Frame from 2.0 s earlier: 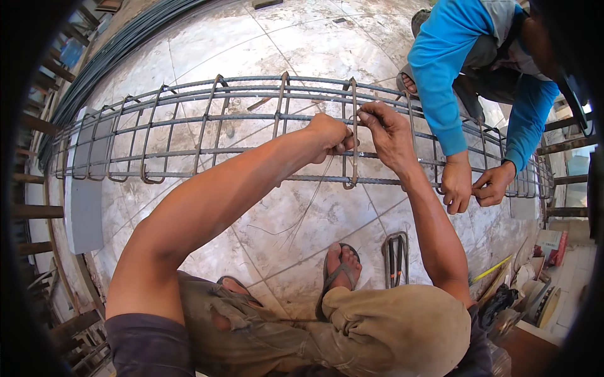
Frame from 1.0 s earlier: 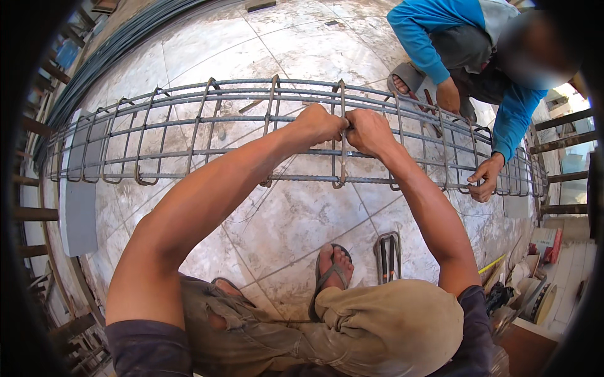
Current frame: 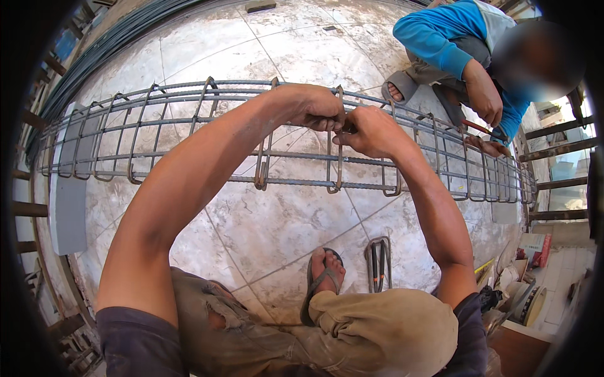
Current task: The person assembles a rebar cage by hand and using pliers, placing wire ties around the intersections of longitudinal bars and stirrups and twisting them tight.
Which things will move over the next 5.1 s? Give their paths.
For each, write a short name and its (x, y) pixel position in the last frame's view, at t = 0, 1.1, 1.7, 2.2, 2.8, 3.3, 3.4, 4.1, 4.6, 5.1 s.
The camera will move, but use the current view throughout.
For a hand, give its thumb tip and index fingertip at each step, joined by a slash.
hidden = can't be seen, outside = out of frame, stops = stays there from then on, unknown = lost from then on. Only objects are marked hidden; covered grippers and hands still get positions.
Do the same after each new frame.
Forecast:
black pliers with orange bands: (378, 267) (378, 267) (378, 267) (376, 265) (373, 266) (414, 175) (422, 132) (385, 103) (367, 79) (365, 85)
thin tie wire: (340, 126) (342, 126) (347, 114) (327, 100) (313, 97) (308, 102) (307, 106) (337, 125) (343, 128) hidden
left hand: (342, 123)/(339, 129) (348, 124)/(344, 121) (348, 124)/(347, 116) (322, 111)/(331, 97) (308, 98)/(314, 86) (306, 107)/(311, 95) (305, 112)/(309, 100) (329, 133)/(333, 125) (359, 50)/(355, 36) (418, 39)/(411, 50)
right hand: (345, 131)/(354, 129) (339, 136)/(349, 143) (380, 294)/(389, 291) (377, 280)/(391, 267) (372, 277)/(379, 274) (432, 160)/(427, 133) (442, 112)/(439, 93) (408, 92)/(400, 73) (378, 56)/(361, 68) (346, 89)/(354, 65)

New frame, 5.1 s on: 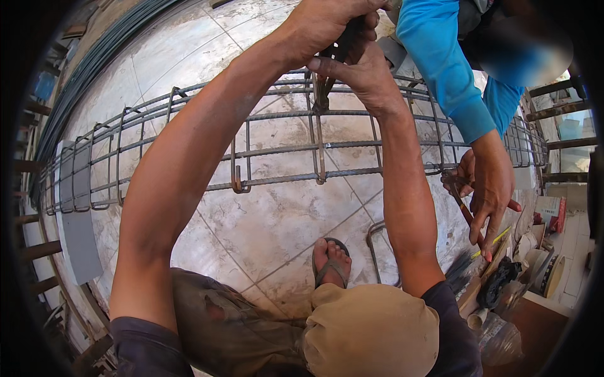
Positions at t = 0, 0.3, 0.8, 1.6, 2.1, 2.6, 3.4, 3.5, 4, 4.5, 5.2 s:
black pliers with orange bands: (335, 58) (330, 57) (318, 80) (319, 56) (325, 57) (336, 45) (377, 206) (373, 214) (349, 236) (379, 237) (393, 250)
left hand: outside/(379, 8) outside (367, 11)/outside outside outside/(378, 16) outside (351, 90)/(348, 56) (369, 153)/(385, 96) (328, 195)/(341, 185) (330, 208)/(333, 201) (326, 212)/(328, 205)
right hand: (308, 69)/(316, 39) (302, 47)/(305, 51) (296, 57)/(298, 52) (285, 55)/(299, 52) (293, 63)/(300, 61) (316, 31)/(322, 46) (367, 158)/(373, 175) (358, 171)/(365, 187) (321, 201)/(335, 211) (390, 199)/(367, 207) (390, 245)/(415, 223)

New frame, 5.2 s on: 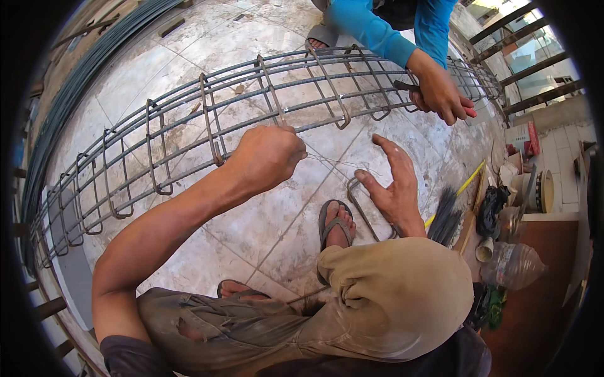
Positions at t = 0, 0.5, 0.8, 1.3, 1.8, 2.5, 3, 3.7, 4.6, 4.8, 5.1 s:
black pliers with orange bands: (367, 176) (377, 187) (383, 193) stops
thin tie wire: (327, 161) (310, 159) (336, 161) (329, 136) (314, 119) (324, 116) (327, 129) (338, 117) (348, 121) (348, 121) (351, 126)
left hand: (298, 156)/(298, 152) (276, 160)/(276, 154) (336, 168)/(332, 162) (306, 159)/(308, 163) (309, 149)/(310, 146) (314, 140)/(314, 135) (319, 147)/(320, 142) (334, 123)/(337, 118) (347, 126)/(336, 121) (346, 127)/(336, 123) (345, 127)/(339, 126)
right hand: (365, 176)/(379, 149) (349, 163)/(340, 177) (344, 158)/(339, 172) (351, 114)/(356, 104) (330, 78)/(331, 76) (344, 81)/(348, 79) (342, 126)/(348, 117) (340, 115)/(346, 103) (357, 112)/(356, 111) (356, 113)/(356, 114) (365, 123)/(360, 124)

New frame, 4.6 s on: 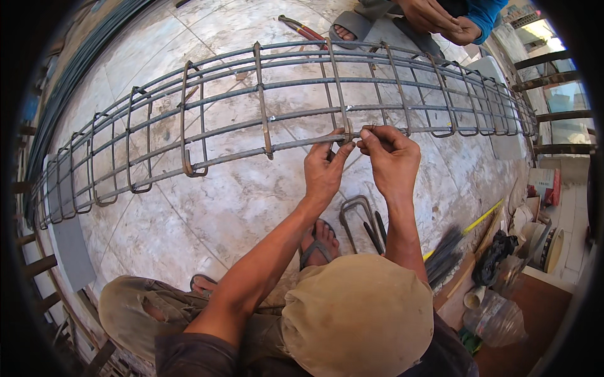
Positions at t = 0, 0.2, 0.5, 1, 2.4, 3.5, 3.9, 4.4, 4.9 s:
thin tie wire: (353, 139) (354, 139) (357, 145) (351, 144) (353, 132) (365, 137) (347, 141) (353, 143) (345, 141)
left hand: (352, 145)/(341, 133) (351, 145)/(342, 135) (349, 144)/(343, 140) (349, 145)/(347, 143) (354, 143)/(343, 141) (366, 139)/(357, 149) (332, 145)/(343, 152) (352, 144)/(363, 144) (347, 143)/(349, 147)
right hand: (364, 132)/(365, 130) (364, 133)/(364, 133) (374, 145)/(369, 144) (359, 136)/(354, 136) (363, 127)/(365, 124) (357, 147)/(362, 147) (361, 139)/(353, 145) (384, 216)/(376, 218) (371, 249)/(385, 231)

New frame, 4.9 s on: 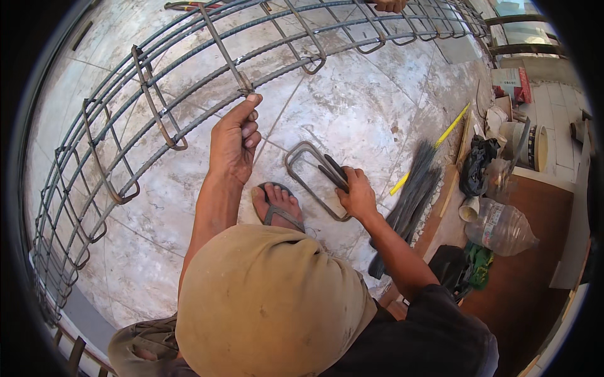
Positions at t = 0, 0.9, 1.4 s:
black pliers with orange bands: (337, 176) (364, 157) (292, 142)
left hand: (253, 96)/(260, 99) (262, 99)/(262, 98) (261, 106)/(261, 103)
right hand: (338, 193)/(346, 169) (356, 162)/(375, 153) (326, 165)/(321, 137)

